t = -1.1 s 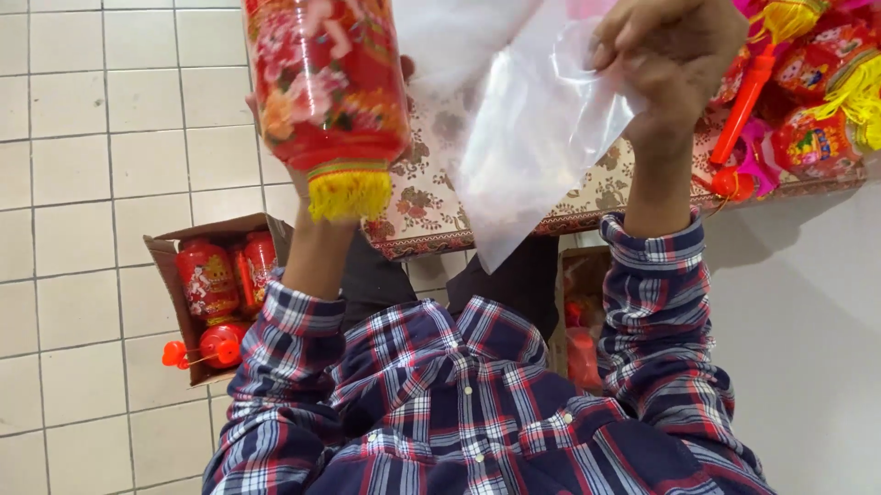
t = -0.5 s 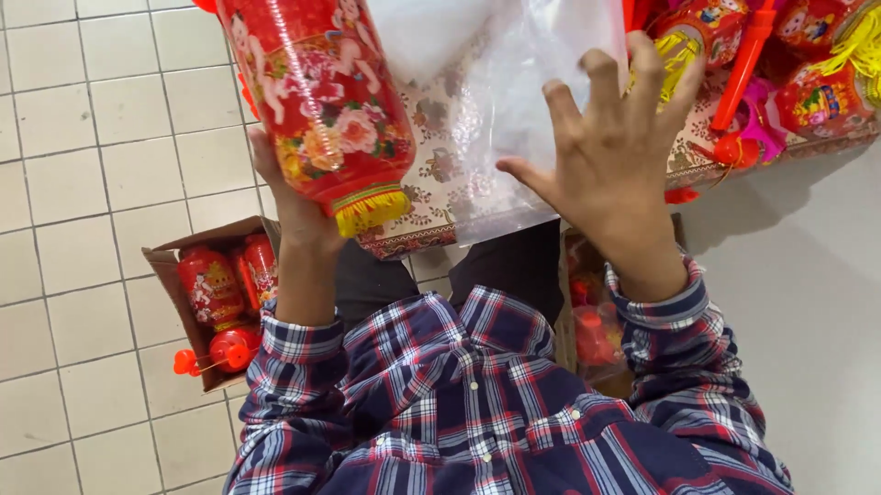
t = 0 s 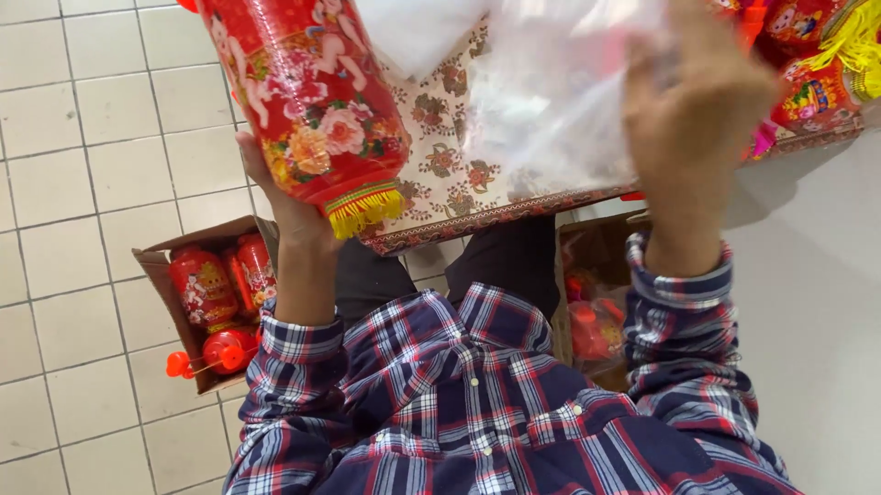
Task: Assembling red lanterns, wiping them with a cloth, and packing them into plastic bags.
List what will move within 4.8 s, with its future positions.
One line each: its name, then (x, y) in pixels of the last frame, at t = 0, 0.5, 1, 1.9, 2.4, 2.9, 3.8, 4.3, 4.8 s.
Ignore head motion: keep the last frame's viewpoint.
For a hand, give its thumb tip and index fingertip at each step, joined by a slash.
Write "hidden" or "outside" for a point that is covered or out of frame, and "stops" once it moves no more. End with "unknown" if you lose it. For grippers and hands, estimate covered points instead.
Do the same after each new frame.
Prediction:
red floral lantern with yellow tassel and handle: (306, 89) (254, 99) (256, 102) (239, 207) (341, 256) (357, 267) (365, 229) (375, 176) (389, 156)
clear plastic bag: (564, 89) (495, 62) (438, 93) (424, 79) (426, 75) (400, 61) (410, 54) (428, 57) (432, 57)
left hand: (260, 135)/(324, 90) (222, 154)/(284, 92) (243, 170)/(294, 100) (284, 294)/(335, 178) (260, 305)/(338, 201) (297, 246)/(385, 206) (316, 185)/(360, 205) (337, 147)/(356, 140) (359, 128)/(365, 121)
right hand: (637, 28)/(658, 10) outside (438, 162)/(447, 121) (433, 133)/(419, 117) (425, 183)/(403, 132) (454, 161)/(397, 87) (457, 93)/(457, 65) (437, 129)/(436, 82) (449, 106)/(451, 97)

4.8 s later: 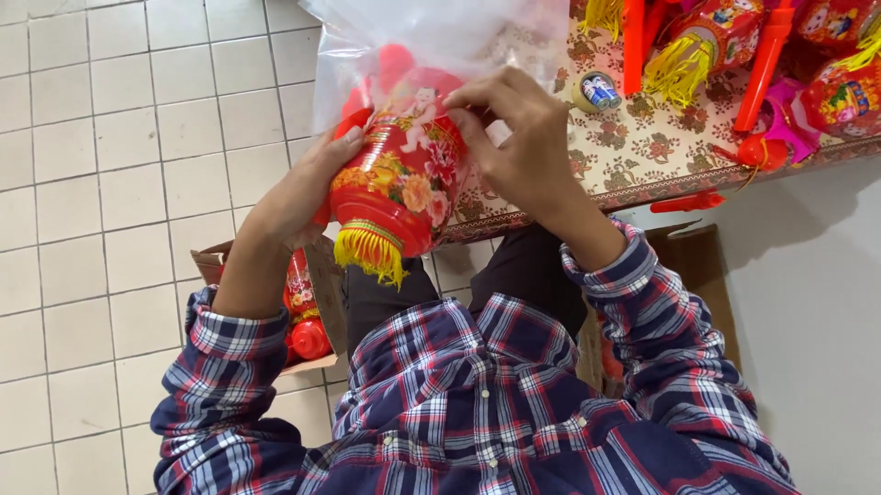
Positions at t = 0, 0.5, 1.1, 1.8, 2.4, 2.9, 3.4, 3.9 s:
red floral lantern with yellow tassel and handle: (399, 162) (405, 94) (403, 82) (434, 51) (425, 55) (415, 51) (374, 50) (339, 44)
clear plastic bag: (434, 69) (424, 58) (400, 66) (429, 55) (420, 60) (416, 68) (401, 72) (380, 76)
left hand: (367, 136)/(381, 131) (344, 108)/(369, 86) (239, 127)/(285, 125) (373, 159)/(363, 89) (358, 140)/(343, 81) (398, 164)/(380, 114) (454, 214)/(436, 127) (434, 142)/(451, 118)
right hand: (451, 114)/(452, 105) (425, 148)/(426, 128) (402, 202)/(419, 141) (441, 125)/(474, 84) (465, 115)/(472, 80) (476, 187)/(499, 187) (458, 157)/(448, 104) (436, 165)/(436, 87)

